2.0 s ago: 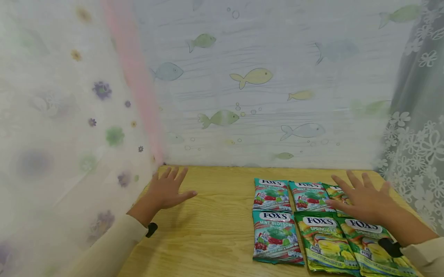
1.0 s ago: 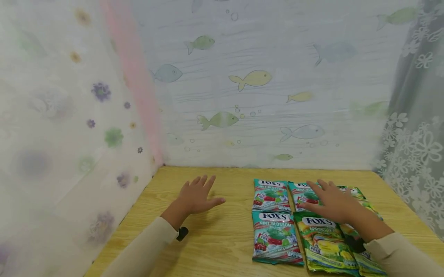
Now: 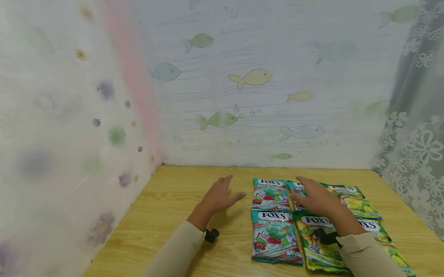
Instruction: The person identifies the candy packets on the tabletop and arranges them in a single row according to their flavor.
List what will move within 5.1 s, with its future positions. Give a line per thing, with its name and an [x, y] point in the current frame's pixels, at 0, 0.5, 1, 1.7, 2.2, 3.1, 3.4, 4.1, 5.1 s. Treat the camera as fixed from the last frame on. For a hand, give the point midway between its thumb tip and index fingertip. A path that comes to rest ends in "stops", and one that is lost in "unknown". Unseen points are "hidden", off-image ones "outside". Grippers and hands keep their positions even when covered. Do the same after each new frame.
teal Fox's Mint Blossom candy packet: [271, 195] [271, 195] [271, 195] [267, 188] [266, 188] [266, 189] [264, 187] [250, 183] [227, 177]
left hand: [236, 184] [240, 184] [245, 182] [249, 188] [249, 190] [249, 190] [248, 188] [235, 185] [212, 179]
right hand: [290, 186] [287, 186] [279, 183] [275, 192] [275, 190] [274, 190] [272, 187] [259, 183] [236, 177]

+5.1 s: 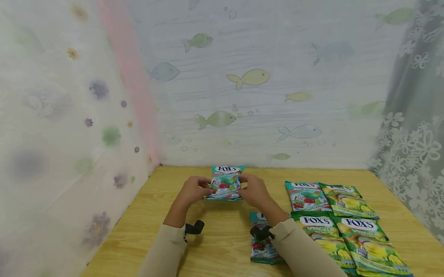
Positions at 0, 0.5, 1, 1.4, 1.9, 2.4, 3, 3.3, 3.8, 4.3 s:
teal Fox's Mint Blossom candy packet: [225, 183] [212, 183] [200, 184] [192, 185] [181, 185] [177, 189] stops
left hand: [211, 186] [198, 184] [186, 187] [179, 189] [167, 188] [160, 192] [160, 193] [161, 193] [159, 191] [165, 182]
right hand: [236, 183] [222, 182] [211, 184] [204, 188] [192, 191] [184, 198] [181, 204] [181, 204] [182, 201] [187, 195]

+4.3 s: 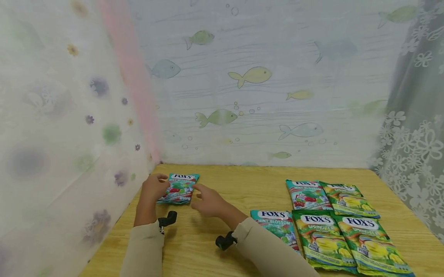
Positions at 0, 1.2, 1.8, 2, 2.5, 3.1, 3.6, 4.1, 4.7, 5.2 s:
left hand: [166, 180] [194, 172] [215, 176] [221, 177] [241, 182] [261, 185] [275, 187] [284, 195] [291, 198] [290, 198]
right hand: [189, 193] [239, 183] [265, 179] [274, 176] [289, 172] [295, 179] [303, 184] [309, 185] [312, 189] [306, 190]

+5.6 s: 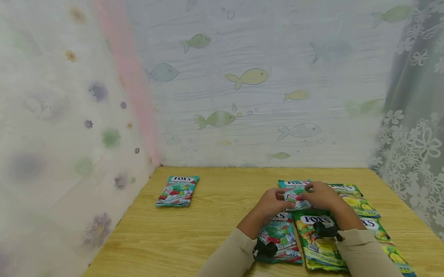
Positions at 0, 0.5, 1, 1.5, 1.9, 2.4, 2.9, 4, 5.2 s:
teal Fox's Mint Blossom candy packet: [296, 195] [294, 195] [294, 194] [293, 193] [293, 192] [290, 191] [282, 187] [256, 185] [232, 180]
left hand: [288, 197] [283, 195] [284, 193] [284, 192] [283, 191] [279, 188] [269, 182] [241, 174] [217, 170]
right hand: [300, 191] [302, 189] [304, 188] [304, 188] [303, 186] [300, 184] [292, 179] [269, 175] [248, 173]

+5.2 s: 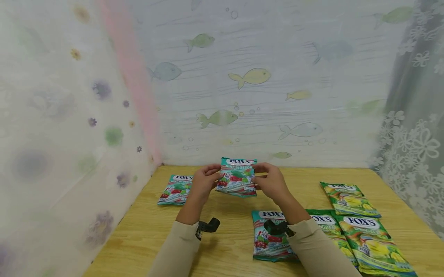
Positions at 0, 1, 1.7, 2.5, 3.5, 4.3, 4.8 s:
teal Fox's Mint Blossom candy packet: [237, 176] [222, 174] [214, 180] [209, 188] [210, 191] stops
left hand: [219, 169] [206, 167] [198, 173] [194, 181] [194, 184] stops
right hand: [250, 172] [236, 170] [227, 175] [221, 182] [219, 187] stops

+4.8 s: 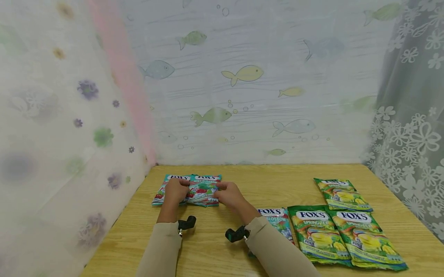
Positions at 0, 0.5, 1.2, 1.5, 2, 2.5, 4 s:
teal Fox's Mint Blossom candy packet: [279, 223] [279, 223] [279, 223] [279, 223] [279, 223] [279, 223] [270, 233]
left hand: [188, 186] [188, 184] [198, 175] [203, 173] [217, 176] [236, 193] [252, 224]
right hand: [212, 189] [212, 187] [215, 184] [220, 183] [234, 186] [256, 190] [277, 224]

